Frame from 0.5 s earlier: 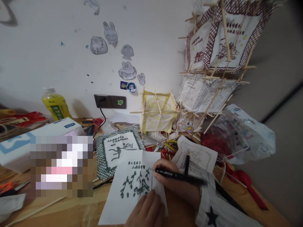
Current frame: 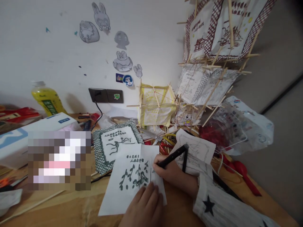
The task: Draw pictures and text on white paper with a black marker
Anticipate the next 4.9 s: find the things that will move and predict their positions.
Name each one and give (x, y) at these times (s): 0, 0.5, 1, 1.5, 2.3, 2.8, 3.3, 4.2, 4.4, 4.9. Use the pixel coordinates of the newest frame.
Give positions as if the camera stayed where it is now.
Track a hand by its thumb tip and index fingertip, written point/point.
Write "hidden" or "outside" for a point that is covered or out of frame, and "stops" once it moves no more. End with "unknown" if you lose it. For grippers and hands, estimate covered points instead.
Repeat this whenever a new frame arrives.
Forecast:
black marker: (171, 157) (171, 159) (172, 158) (177, 161) (171, 159) (171, 158) (180, 164) (172, 160) (172, 159) (174, 157)
white paper with leafy drawing and text: (134, 178) (134, 178) (134, 178) (136, 182) (137, 184) (137, 184) (136, 177) stops
left hand: (162, 207)/(161, 197) (161, 207)/(161, 198) (161, 206)/(161, 198) (163, 207)/(162, 203) (164, 206)/(162, 202) (164, 206)/(161, 202) (163, 211)/(160, 190) (162, 209)/(161, 193) (162, 209)/(162, 193) (161, 210)/(163, 197)

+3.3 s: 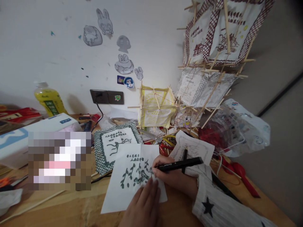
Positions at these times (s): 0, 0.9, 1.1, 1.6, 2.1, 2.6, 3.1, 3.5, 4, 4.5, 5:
black marker: (179, 165) (171, 161) (171, 160) (174, 158) (171, 163) (172, 164) (171, 162) (170, 162) (170, 160) (181, 155) (186, 159)
left hand: (163, 212)/(160, 191) (162, 210)/(161, 194) (162, 210)/(161, 194) (161, 211)/(162, 198) (164, 210)/(163, 200) (163, 210)/(163, 200) (164, 211)/(163, 200) (164, 210)/(164, 198) (163, 209)/(163, 199) (163, 214)/(165, 204) (165, 218)/(167, 204)
right hand: (154, 170)/(154, 172) (154, 170)/(157, 173) (154, 171)/(155, 174) (156, 169)/(158, 172) (152, 175)/(155, 178) (153, 175)/(155, 178) (155, 176)/(158, 178) (155, 177)/(157, 180) (155, 175)/(157, 177) (156, 165)/(159, 170) (158, 161)/(159, 165)

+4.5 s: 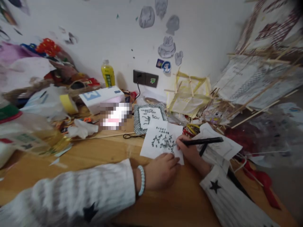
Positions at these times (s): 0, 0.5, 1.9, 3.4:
black marker: (202, 141) (206, 145) (197, 143) (181, 154)
left hand: (176, 175)/(178, 170) (176, 178)/(180, 171) (175, 177)/(189, 164) (180, 203)/(177, 195)
right hand: (177, 142)/(178, 146) (179, 139)/(179, 142) (174, 138)/(174, 136) (177, 134)/(176, 130)

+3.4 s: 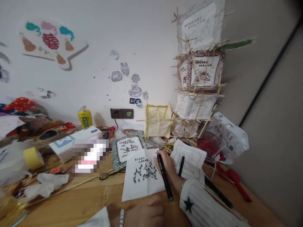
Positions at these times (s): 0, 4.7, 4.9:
black marker: (165, 178) (146, 150) (148, 154)
left hand: outside (148, 150)/(150, 145) (147, 152)/(150, 147)
right hand: (157, 158)/(155, 154) (141, 138)/(142, 136) (142, 139)/(142, 137)

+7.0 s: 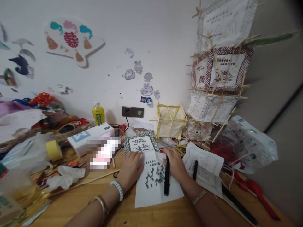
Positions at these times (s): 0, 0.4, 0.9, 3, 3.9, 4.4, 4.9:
black marker: (167, 175) (168, 171) (189, 160) (180, 180) (181, 188) (182, 187) (184, 187)
white paper with leafy drawing and text: (157, 177) (157, 176) (162, 170) (168, 189) stops
left hand: (140, 163)/(143, 155) (140, 159)/(143, 156) (153, 165)/(150, 164) (152, 214)/(159, 203) (150, 214)/(160, 203) (150, 214)/(160, 203) (158, 215)/(161, 202)
right hand: (166, 159)/(162, 152) (168, 154)/(166, 151) (174, 147)/(178, 142) (159, 184)/(160, 182) (158, 186)/(157, 186) (159, 186)/(159, 186) (159, 188)/(160, 187)

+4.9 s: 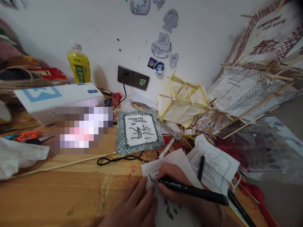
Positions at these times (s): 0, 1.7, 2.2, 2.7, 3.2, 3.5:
black marker: (193, 191) (194, 188) (197, 190) (191, 175) (190, 177) (191, 174)
right hand: (158, 184)/(159, 183) (161, 183)/(161, 183) (168, 168)/(167, 162) (162, 173)/(159, 176) (160, 174)/(158, 177) (162, 175)/(160, 179)

